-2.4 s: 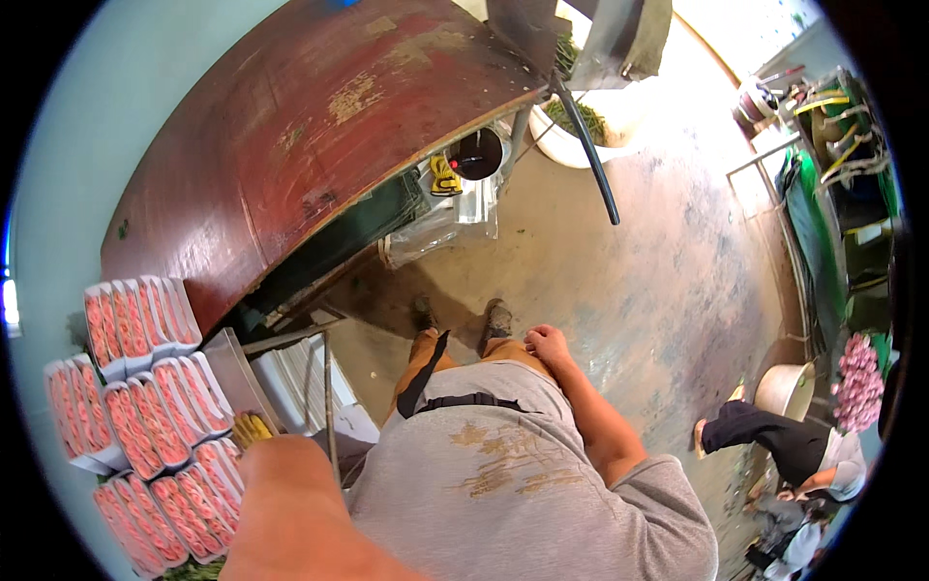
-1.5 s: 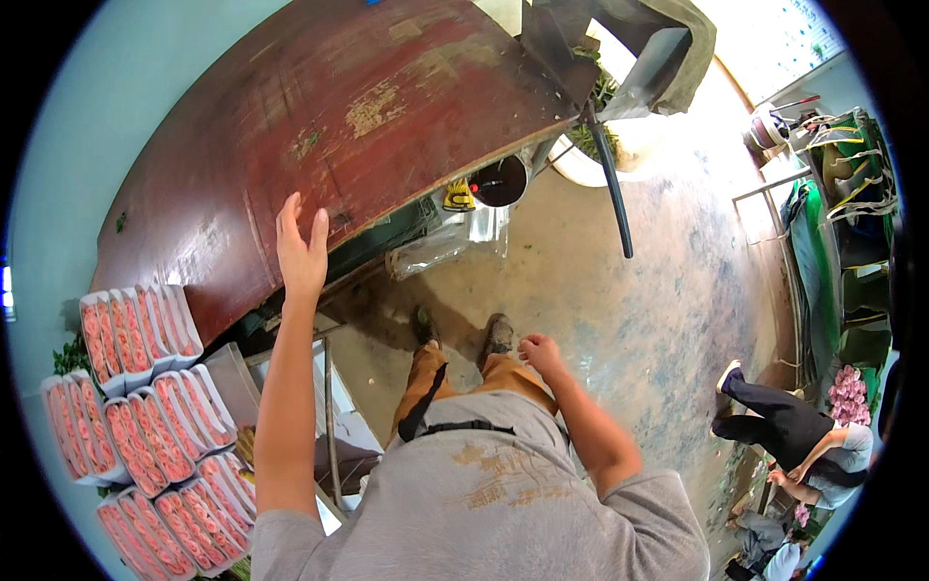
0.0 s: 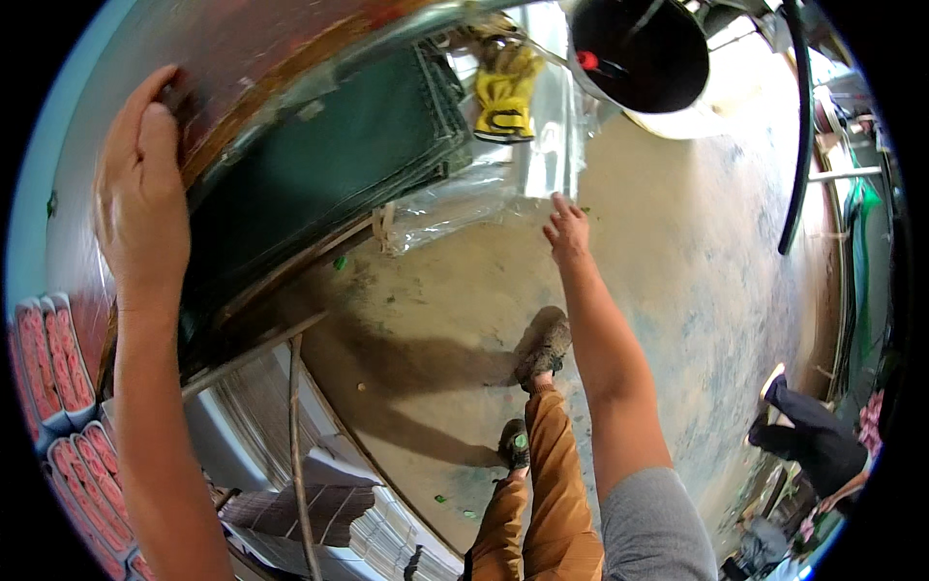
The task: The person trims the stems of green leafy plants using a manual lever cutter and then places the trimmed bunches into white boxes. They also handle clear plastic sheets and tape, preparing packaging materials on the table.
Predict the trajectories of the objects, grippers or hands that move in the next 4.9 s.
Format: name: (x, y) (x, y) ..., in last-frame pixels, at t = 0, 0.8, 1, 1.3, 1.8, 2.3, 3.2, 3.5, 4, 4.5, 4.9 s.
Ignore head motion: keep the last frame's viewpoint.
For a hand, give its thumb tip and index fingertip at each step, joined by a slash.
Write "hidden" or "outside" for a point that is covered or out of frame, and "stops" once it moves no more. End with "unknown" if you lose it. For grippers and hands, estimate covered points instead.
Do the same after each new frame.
stack of clear plastic sheets: (552, 116) (546, 156) (545, 159) (548, 178) (576, 457) (798, 474) (127, 30) (166, 15) (212, 56) outside hidden
left hand: (153, 105)/(167, 73) (159, 117)/(168, 80) (154, 117)/(167, 83) (161, 121)/(172, 86) (200, 140)/(197, 95) (223, 148)/(215, 119) (122, 40)/(176, 11) (149, 24)/(220, 1) (197, 55)/(259, 49) (181, 2)/outside unknown
right hand: (555, 193)/(567, 205) (529, 227)/(538, 225) (531, 205)/(536, 201) (538, 244)/(541, 240) (591, 498)/(575, 490) (821, 514)/(804, 452) (129, 15)/(181, 29) (144, 100)/(175, 89) (239, 98)/(248, 119) (228, 9)/(252, 23) unknown

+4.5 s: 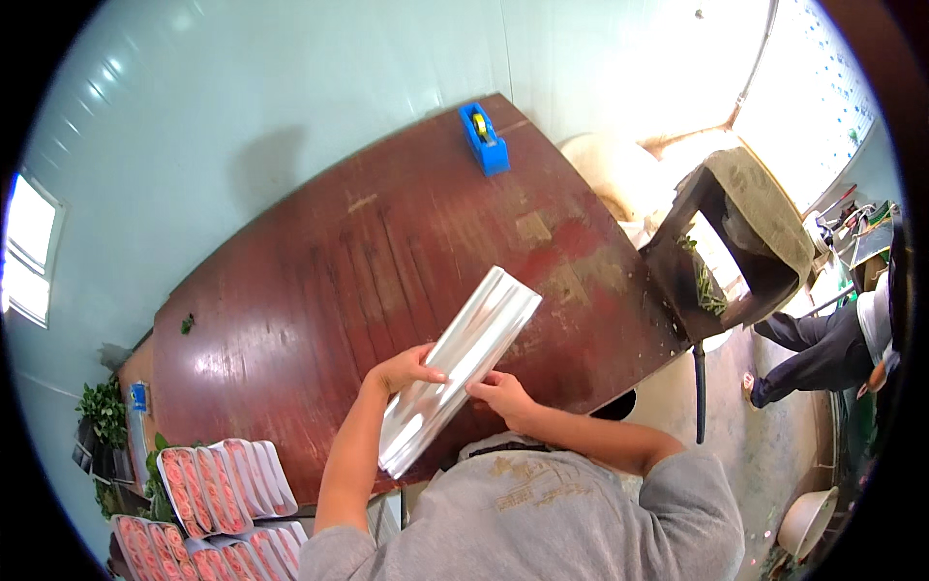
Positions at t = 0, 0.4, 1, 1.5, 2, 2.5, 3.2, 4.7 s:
stack of clear plastic sheets: (457, 370) (401, 329) (350, 288) (406, 294) (401, 304) (392, 302) (427, 376) (423, 377)
left hand: (445, 380)/(456, 354) (385, 337)/(404, 313) (331, 305)/(346, 278) (379, 332)/(387, 310) (372, 337)/(375, 316) (362, 336)/(361, 313) (397, 373)/(414, 357) (400, 371)/(420, 355)
right hand: (465, 388)/(465, 381) (406, 329)/(412, 324) (362, 267)/(376, 259) (413, 247)/(409, 243) (429, 263)/(422, 257) (430, 278)/(426, 272) (504, 394)/(499, 397) (487, 294)/(484, 289)

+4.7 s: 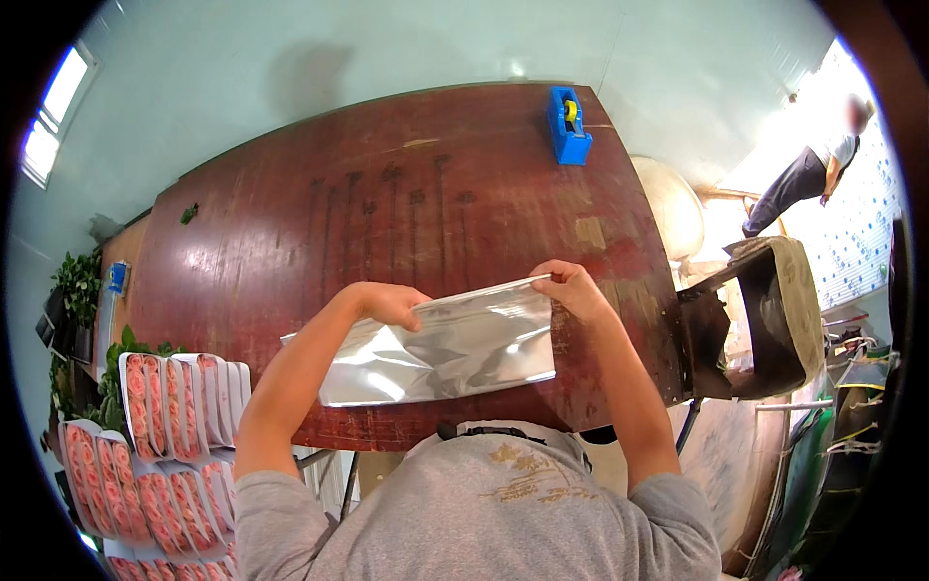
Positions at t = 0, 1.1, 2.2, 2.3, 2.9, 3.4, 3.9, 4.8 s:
stack of clear plastic sheets: (438, 346) (438, 311) (443, 301) stops
left hand: (418, 333)/(440, 321) (416, 254)/(424, 249) (385, 235)/(390, 225) (386, 235)/(391, 225) (378, 237)/(383, 232) (390, 236)/(397, 221) (414, 229)/(415, 220) (418, 229)/(417, 218)
right hand: (532, 283)/(529, 276) (540, 209)/(540, 202) (518, 211)/(522, 202) (516, 211)/(520, 204) (513, 209)/(518, 204) (524, 213)/(535, 199) (519, 217)/(528, 208) (522, 239)/(519, 247)

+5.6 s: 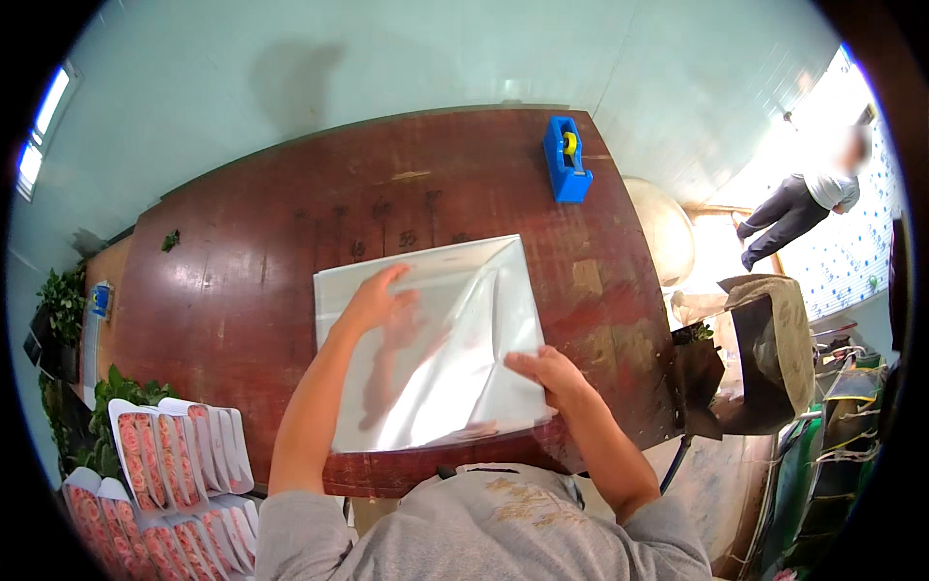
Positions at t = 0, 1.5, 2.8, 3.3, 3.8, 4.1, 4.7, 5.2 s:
stack of clear plastic sheets: (433, 343) (420, 265) stops
left hand: (412, 297)/(402, 266) (328, 133)/(339, 126) (342, 301)/(328, 281) stops
right hand: (509, 356)/(501, 357) (494, 131)/(485, 133) (525, 258)/(528, 247) (520, 255)/(524, 245) (523, 260)/(522, 260) (517, 263)/(514, 259) (515, 281)/(513, 291) (524, 382)/(536, 396)

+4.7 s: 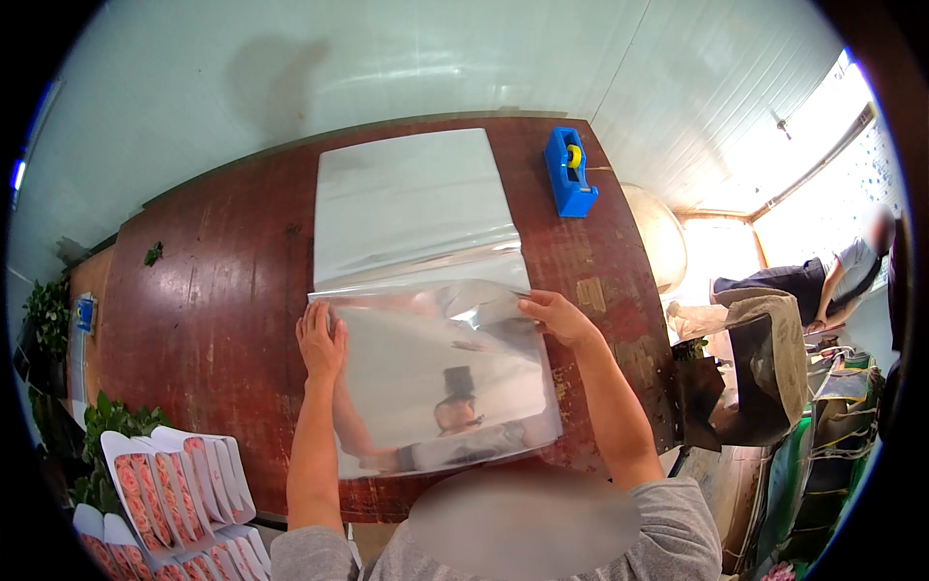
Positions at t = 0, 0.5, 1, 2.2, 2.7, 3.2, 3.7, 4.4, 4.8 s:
left hand: (339, 323)/(324, 303) (339, 321)/(326, 303) (326, 362)/(329, 327) (322, 135)/(328, 128) (317, 168)/(300, 155) (343, 317)/(334, 301) (336, 335)/(319, 314) (347, 373)/(331, 356) (351, 376)/(336, 360)
right hand: (519, 302)/(516, 310) (529, 404)/(540, 415) (473, 312)/(465, 327) (494, 128)/(487, 134) (466, 193)/(462, 190) (459, 286)/(450, 278) (558, 350)/(565, 333) (539, 404)/(549, 388) (473, 266)/(478, 240)

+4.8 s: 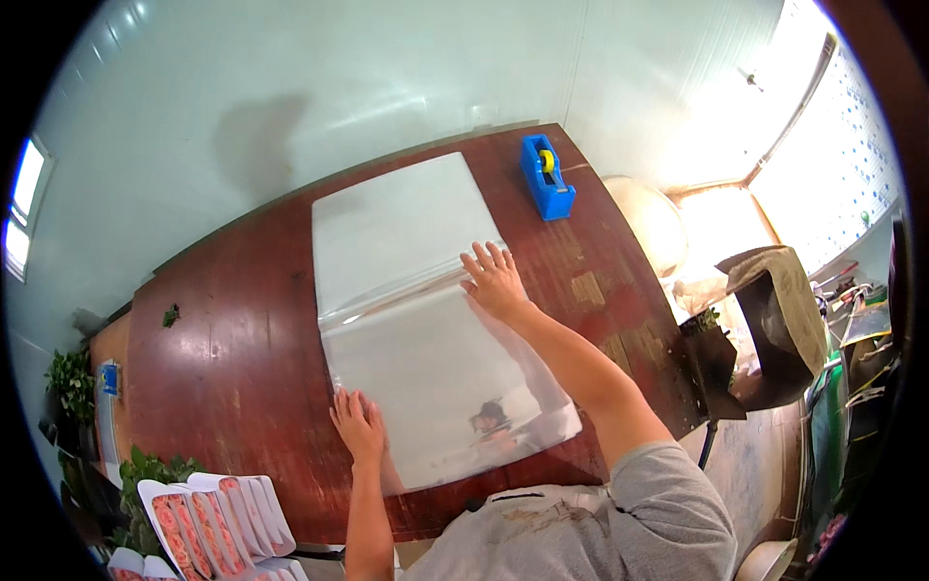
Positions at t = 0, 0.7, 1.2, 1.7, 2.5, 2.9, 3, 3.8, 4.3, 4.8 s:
stack of clear plastic sheets: (421, 302) (421, 302) (426, 309) (424, 310) (424, 315) (421, 305) (421, 306) (438, 328) stops
left hand: (372, 406)/(355, 392) (372, 406)/(351, 393) (368, 405)/(346, 390) (369, 402)/(351, 388) (403, 428)/(380, 403) (432, 467)/(421, 456) (433, 468)/(429, 465) (448, 498)/(448, 495) (459, 508)/(452, 492) (455, 486)/(446, 475)
right hand: (470, 284)/(470, 258) (524, 288)/(534, 264) (570, 424)/(581, 403) (541, 431)/(555, 406) (546, 388)/(546, 387) (543, 380)/(544, 378) (549, 385)/(550, 383) (569, 430)/(571, 425) (574, 397)/(579, 378) (423, 310)/(421, 308)

